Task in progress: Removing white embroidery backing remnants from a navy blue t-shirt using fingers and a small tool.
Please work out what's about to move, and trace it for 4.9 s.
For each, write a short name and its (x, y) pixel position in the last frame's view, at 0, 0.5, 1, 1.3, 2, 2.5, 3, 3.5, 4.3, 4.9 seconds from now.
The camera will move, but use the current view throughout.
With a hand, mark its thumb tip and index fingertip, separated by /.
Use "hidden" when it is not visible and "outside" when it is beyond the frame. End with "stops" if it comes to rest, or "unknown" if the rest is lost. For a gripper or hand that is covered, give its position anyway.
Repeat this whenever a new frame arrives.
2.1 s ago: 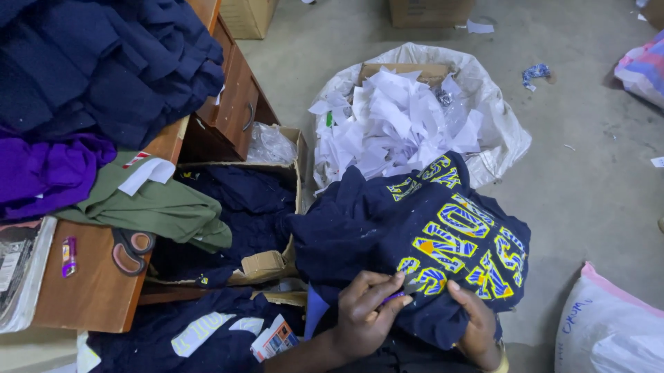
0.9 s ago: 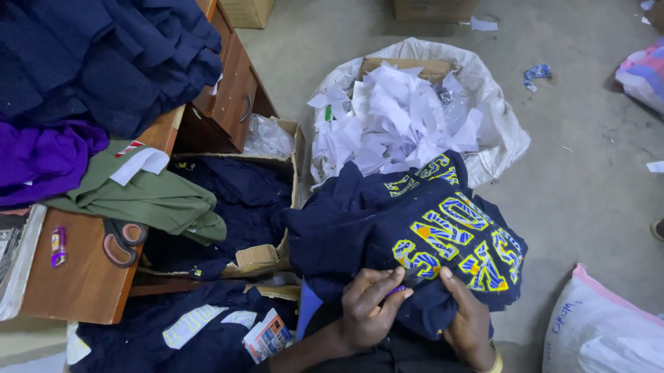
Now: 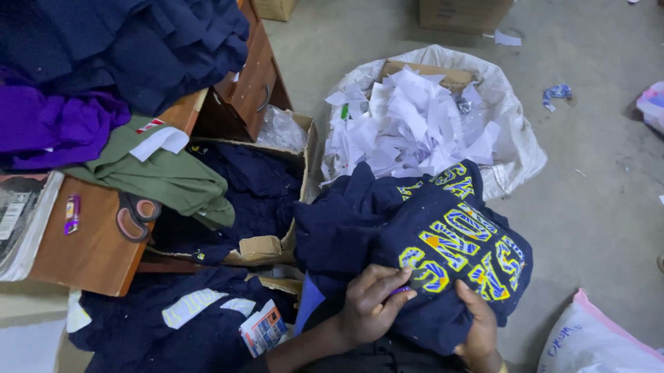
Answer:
navy t-shirt with yellow patterned lettering: (436, 252) (487, 252) (430, 244) (433, 263) (415, 271) (417, 284) (416, 287) (418, 286) (417, 288) (412, 288)
small purple thread snips: (406, 286) (359, 253) (333, 243) (325, 252) (331, 229) (405, 281) (410, 282) (409, 281) hidden hidden
left hand: (411, 289)/(406, 271) (373, 257)/(367, 233) (371, 253)/(367, 233) (360, 263)/(346, 253) (351, 231)/(330, 196) (413, 292)/(411, 259) (412, 287)/(414, 268) (410, 285)/(413, 265) (403, 281)/(411, 266) (400, 281)/(414, 279)
right hand: (447, 306)/(452, 280) (486, 285)/(475, 267) (385, 302)/(388, 267) (486, 333)/(470, 312) (433, 271)/(427, 258) (442, 273)/(431, 267) (442, 278)/(430, 270) (445, 280)/(431, 269) (439, 285)/(426, 278) (427, 286)/(422, 277)

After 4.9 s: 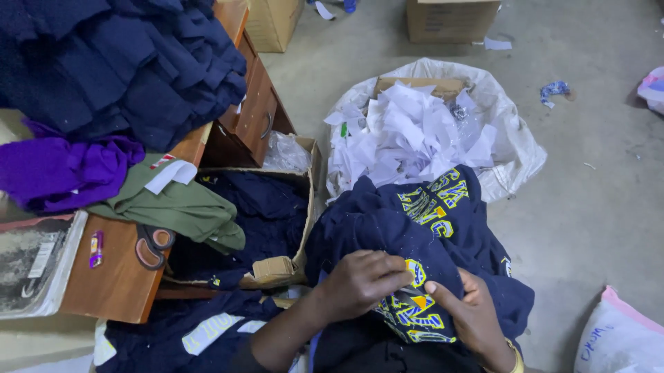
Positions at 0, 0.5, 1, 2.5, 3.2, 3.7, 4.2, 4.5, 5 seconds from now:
navy t-shirt with yellow patterned lettering: (411, 286) (411, 285) (406, 280) (403, 285) (403, 284) (404, 282) (409, 274) (413, 282) (423, 268)
small purple thread snips: hidden (375, 256) (369, 262) hidden hidden hidden (387, 223) (384, 253) (402, 292)
left hand: (396, 280)/(409, 276) (393, 252)/(394, 234) (369, 267)/(392, 258) (379, 255)/(398, 260) (379, 253)/(398, 256) (380, 250)/(399, 254) (388, 232)/(390, 214) (398, 252)/(394, 232) (411, 295)/(403, 275)
right hand: (426, 284)/(422, 276) (427, 281)/(424, 273) (425, 271)/(417, 264) (416, 282)/(415, 286) (418, 280)/(413, 280) (419, 277)/(412, 273) (450, 264)/(451, 244) (432, 291)/(421, 275) (460, 270)/(448, 256)

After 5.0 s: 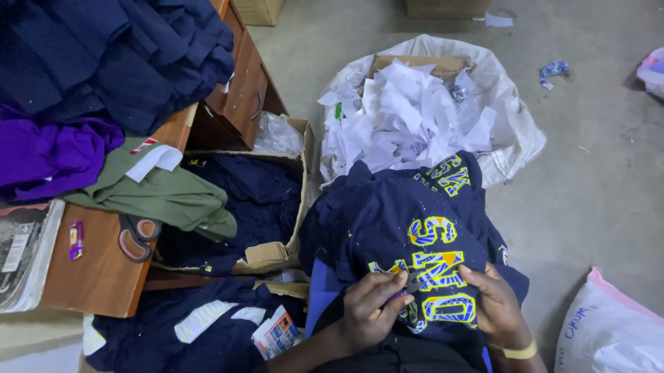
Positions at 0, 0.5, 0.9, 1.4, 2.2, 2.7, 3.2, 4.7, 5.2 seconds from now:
navy t-shirt with yellow patterned lettering: (423, 264) (428, 267) (430, 267) (428, 270) (432, 269) (426, 269) (429, 267) (430, 250) (429, 249)
small purple thread snips: (403, 291) (410, 290) (416, 287) (405, 290) (414, 285) (424, 299) (431, 297) stops
left hand: (412, 294)/(404, 274) (413, 291)/(411, 275) (417, 292)/(417, 276) (405, 293)/(400, 281) (408, 291)/(407, 279) (421, 307)/(420, 289) (427, 306)/(428, 291) (429, 298)/(426, 279) (429, 301)/(427, 285)
right hand: (461, 266)/(448, 250) (466, 270)/(453, 252) (467, 271)/(454, 256) (468, 272)/(443, 260) (470, 273)/(453, 254) (462, 284)/(458, 266) (453, 274)/(445, 256) (468, 285)/(457, 265) (467, 281)/(455, 265)

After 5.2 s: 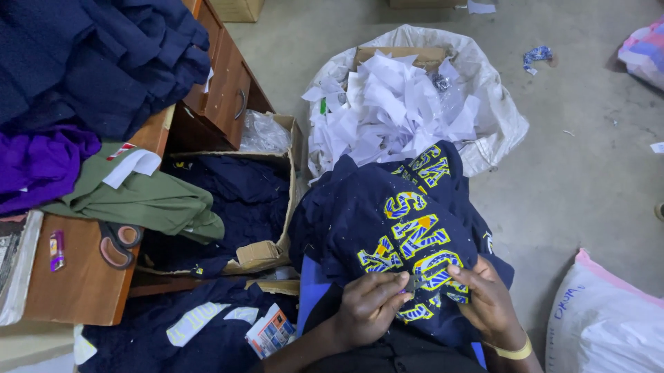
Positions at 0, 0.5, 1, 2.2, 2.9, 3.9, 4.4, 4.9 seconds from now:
small purple thread snips: (409, 287) (411, 286) (417, 293) (421, 290) (430, 287) (420, 280) (423, 274) (426, 273)
left hand: (409, 294)/(406, 279) (409, 292)/(407, 278) (420, 300)/(416, 283) (425, 299)/(424, 283) (428, 297)/(428, 280) (414, 282)/(427, 272) (414, 285)/(427, 278) (419, 273)/(428, 266)
right hand: (449, 273)/(437, 257) (447, 271)/(432, 261) (449, 275)/(438, 253) (461, 262)/(456, 278) (459, 264)/(474, 289) (450, 274)/(469, 294) (440, 273)/(470, 293) (444, 267)/(431, 270)

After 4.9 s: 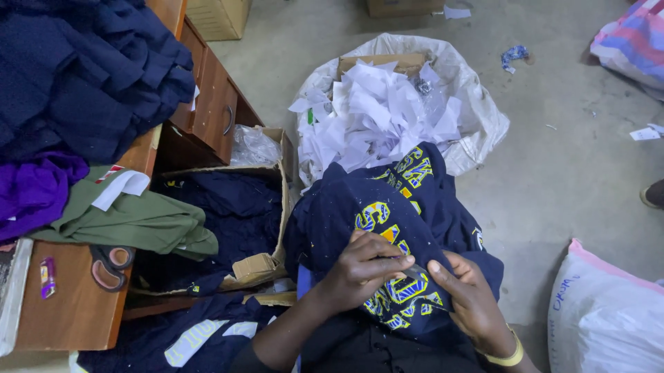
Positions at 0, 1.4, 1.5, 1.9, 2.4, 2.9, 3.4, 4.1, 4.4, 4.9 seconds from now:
navy t-shirt with yellow patterned lettering: (390, 251) (392, 247) (391, 247) (393, 256) (399, 231) (385, 244) stops
small purple thread snips: (411, 269) (396, 296) (394, 298) (362, 272) (398, 288) (402, 292) (403, 288) (413, 289) stops
left hand: (404, 271)/(411, 263) (403, 300)/(397, 286) (402, 299)/(395, 285) (378, 274)/(375, 256) (408, 296)/(408, 274) (413, 292)/(406, 275) (412, 288)/(405, 273) (417, 294)/(410, 280) (415, 293)/(409, 280) (414, 287)/(409, 276)
right hand: (429, 263)/(417, 267) (451, 291)/(441, 272) (451, 292)/(441, 273) (443, 321)/(427, 283) (473, 256)/(448, 242) (456, 261)/(456, 248) (461, 249)/(448, 241) (465, 248)/(446, 239) (463, 250)/(449, 241) (453, 272)/(464, 247)

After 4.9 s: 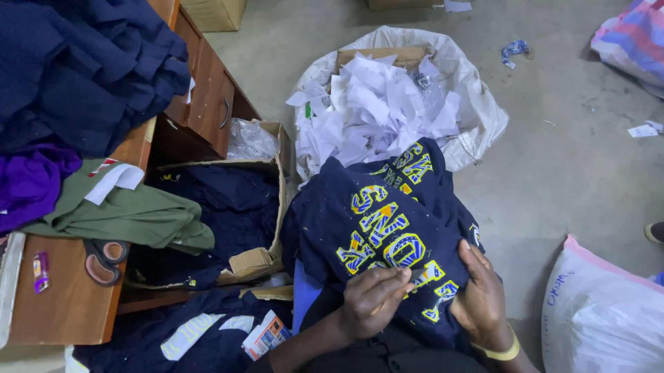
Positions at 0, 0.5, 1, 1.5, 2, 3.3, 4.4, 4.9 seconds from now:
navy t-shirt with yellow patterned lettering: (383, 235) (384, 237) (386, 237) (387, 237) (387, 234) (384, 234) (393, 226) (390, 223)
small purple thread snips: (409, 283) (416, 294) (416, 283) (387, 271) (402, 296) (395, 282) (368, 302) (379, 289)
left hand: (413, 283)/(408, 273) (421, 295)/(416, 281) (416, 291)/(411, 279) (405, 269)/(401, 256) (400, 295)/(398, 279) (403, 287)/(398, 270) (376, 305)/(382, 289) (380, 293)/(374, 278)
right hand: (451, 270)/(462, 245) (447, 274)/(464, 247) (470, 246)/(453, 238) (439, 277)/(443, 247) (448, 250)/(439, 247) (436, 281)/(433, 245) (451, 268)/(432, 249) (445, 264)/(424, 246)

